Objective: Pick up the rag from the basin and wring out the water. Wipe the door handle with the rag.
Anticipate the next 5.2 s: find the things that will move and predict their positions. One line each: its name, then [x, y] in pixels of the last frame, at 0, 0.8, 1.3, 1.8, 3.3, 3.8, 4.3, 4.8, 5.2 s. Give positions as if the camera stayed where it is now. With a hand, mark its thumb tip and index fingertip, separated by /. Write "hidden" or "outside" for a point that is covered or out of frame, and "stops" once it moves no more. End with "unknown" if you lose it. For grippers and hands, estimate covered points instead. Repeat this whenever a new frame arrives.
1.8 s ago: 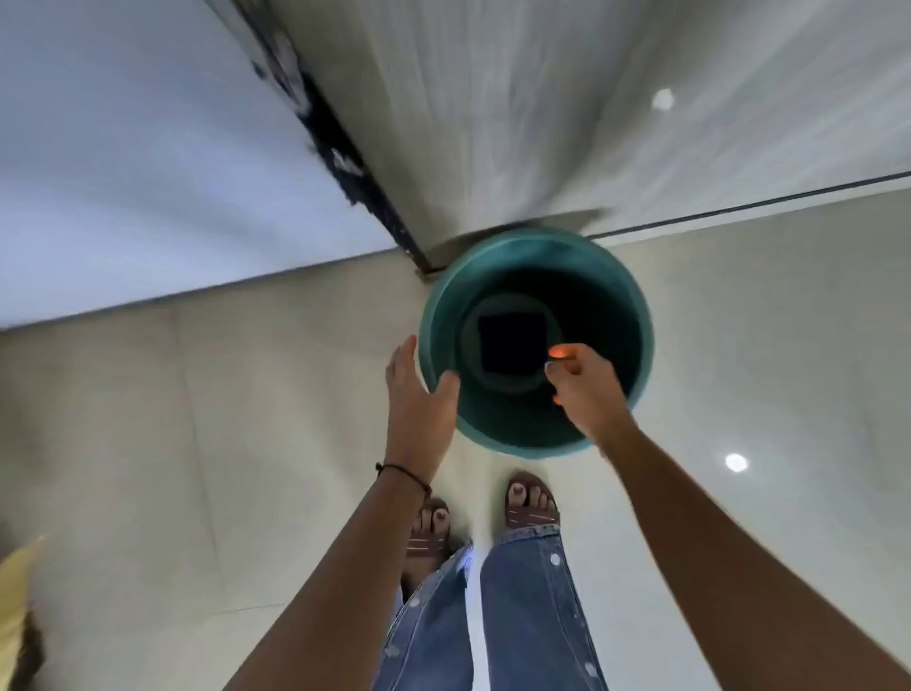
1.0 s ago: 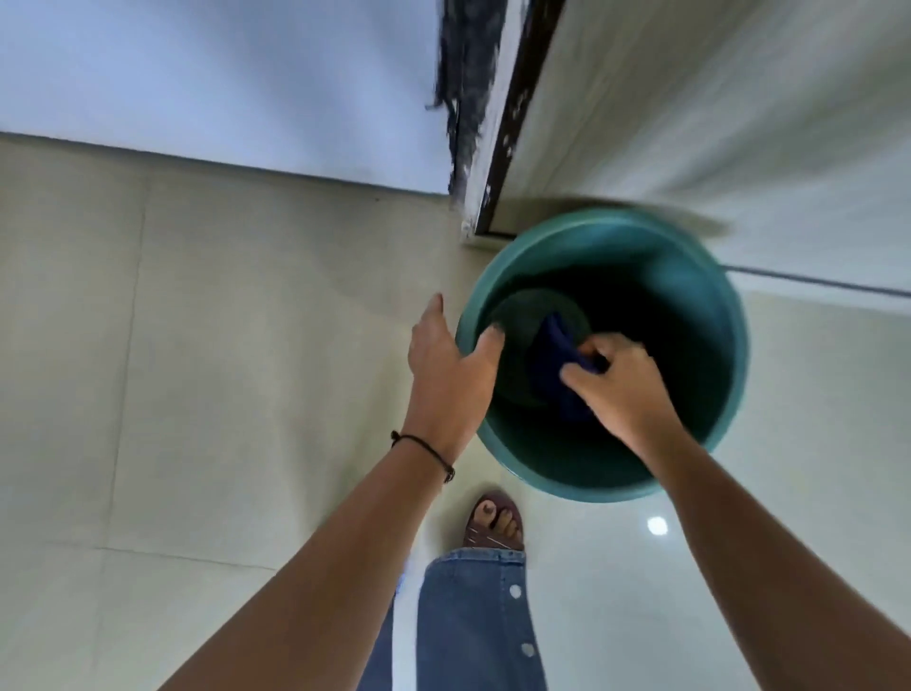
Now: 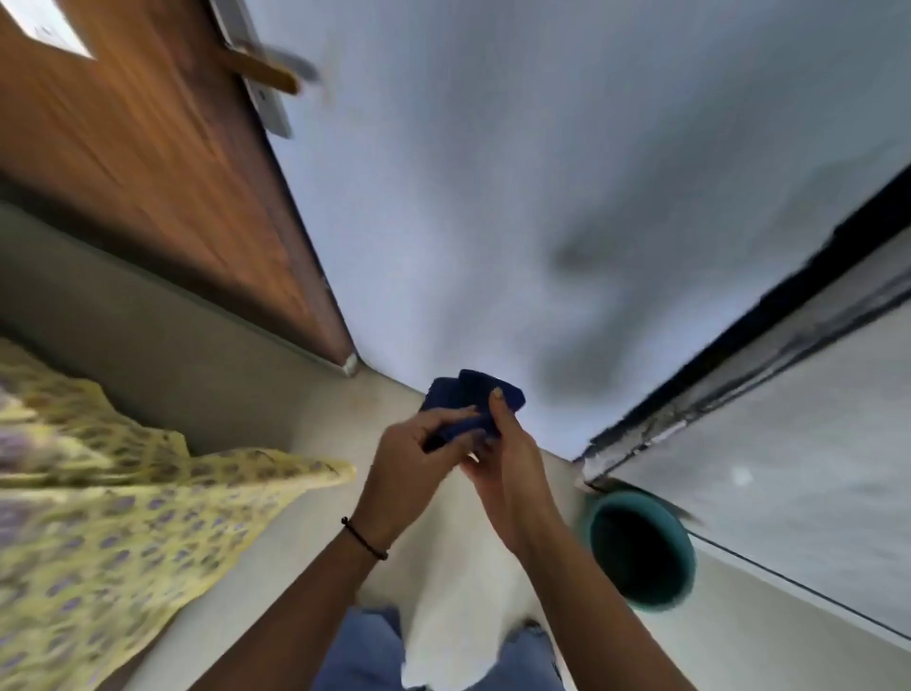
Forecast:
dark blue rag: [470, 405] [247, 60] [240, 60] [246, 64] [297, 115] [285, 104] [245, 94] [247, 101] [257, 112]
left hand: [474, 432]/[483, 413] [85, 5]/outside [158, 12]/outside [154, 15]/outside [171, 28]/outside stops
right hand: [485, 402]/[459, 399] [224, 57]/[231, 46] [174, 44]/[221, 40] [209, 53]/[230, 48] [295, 102]/[309, 95] [295, 101]/[289, 81] [256, 87]/[246, 70] [250, 89]/[255, 77] [254, 92]/[268, 92]

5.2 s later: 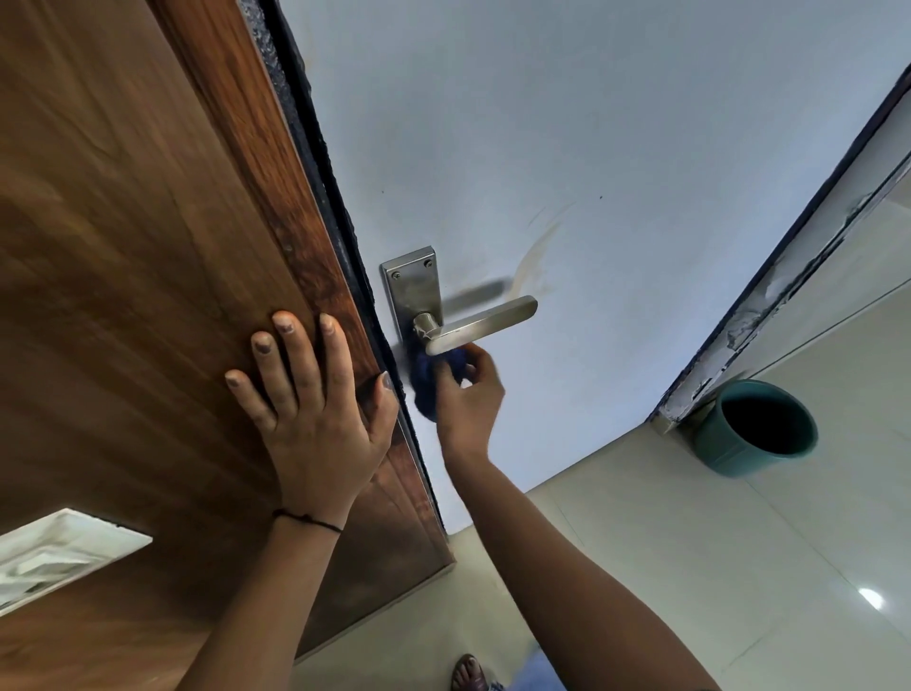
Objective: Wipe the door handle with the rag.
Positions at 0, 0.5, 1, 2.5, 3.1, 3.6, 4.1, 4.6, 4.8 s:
dark blue rag: [438, 379] [542, 332] [522, 321] [429, 337] [566, 360] [546, 323] [451, 350] [459, 349] [539, 326]
right hand: [441, 359]/[450, 347] [550, 338]/[566, 310] [526, 321]/[530, 287] [413, 337]/[413, 315] [584, 329]/[577, 346] [525, 325]/[586, 295] [447, 376]/[450, 331] [451, 373]/[466, 333] [530, 335]/[553, 313]

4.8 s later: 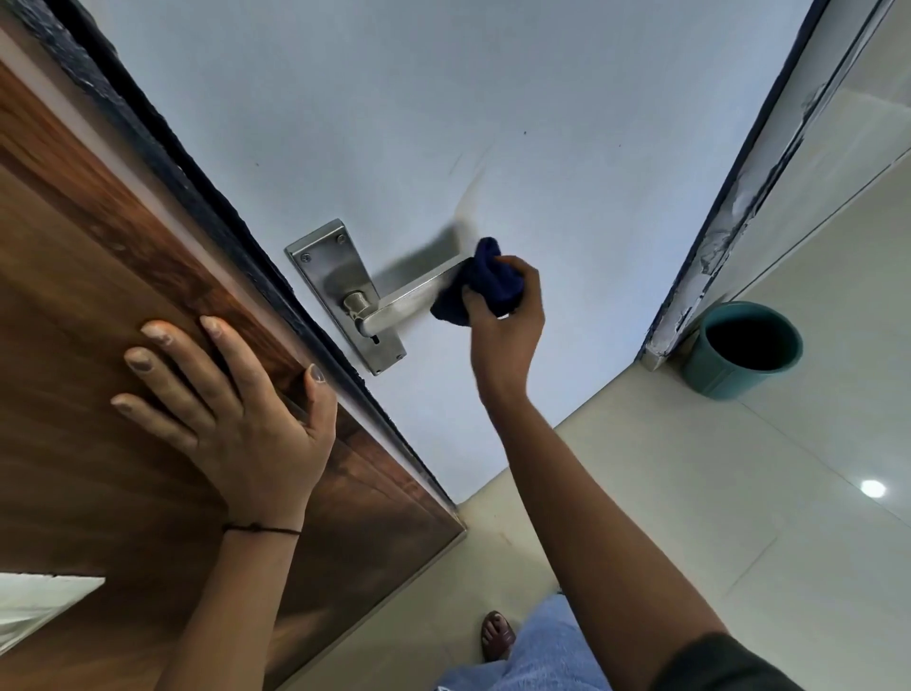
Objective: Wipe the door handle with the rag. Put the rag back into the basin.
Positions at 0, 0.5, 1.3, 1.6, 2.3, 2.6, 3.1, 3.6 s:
dark blue rag: [480, 285] [406, 344] outside outside outside [848, 266] [734, 356] [743, 337]
left hand: [294, 362]/[186, 314] [296, 362]/[192, 319] outside outside outside/[887, 230] [830, 269]/[829, 276] [723, 361]/[723, 363] [736, 348]/[724, 350]
right hand: [471, 297]/[493, 269] [405, 356]/[419, 316] outside outside outside [861, 270]/[848, 262] [748, 358]/[741, 355] [755, 340]/[747, 336]

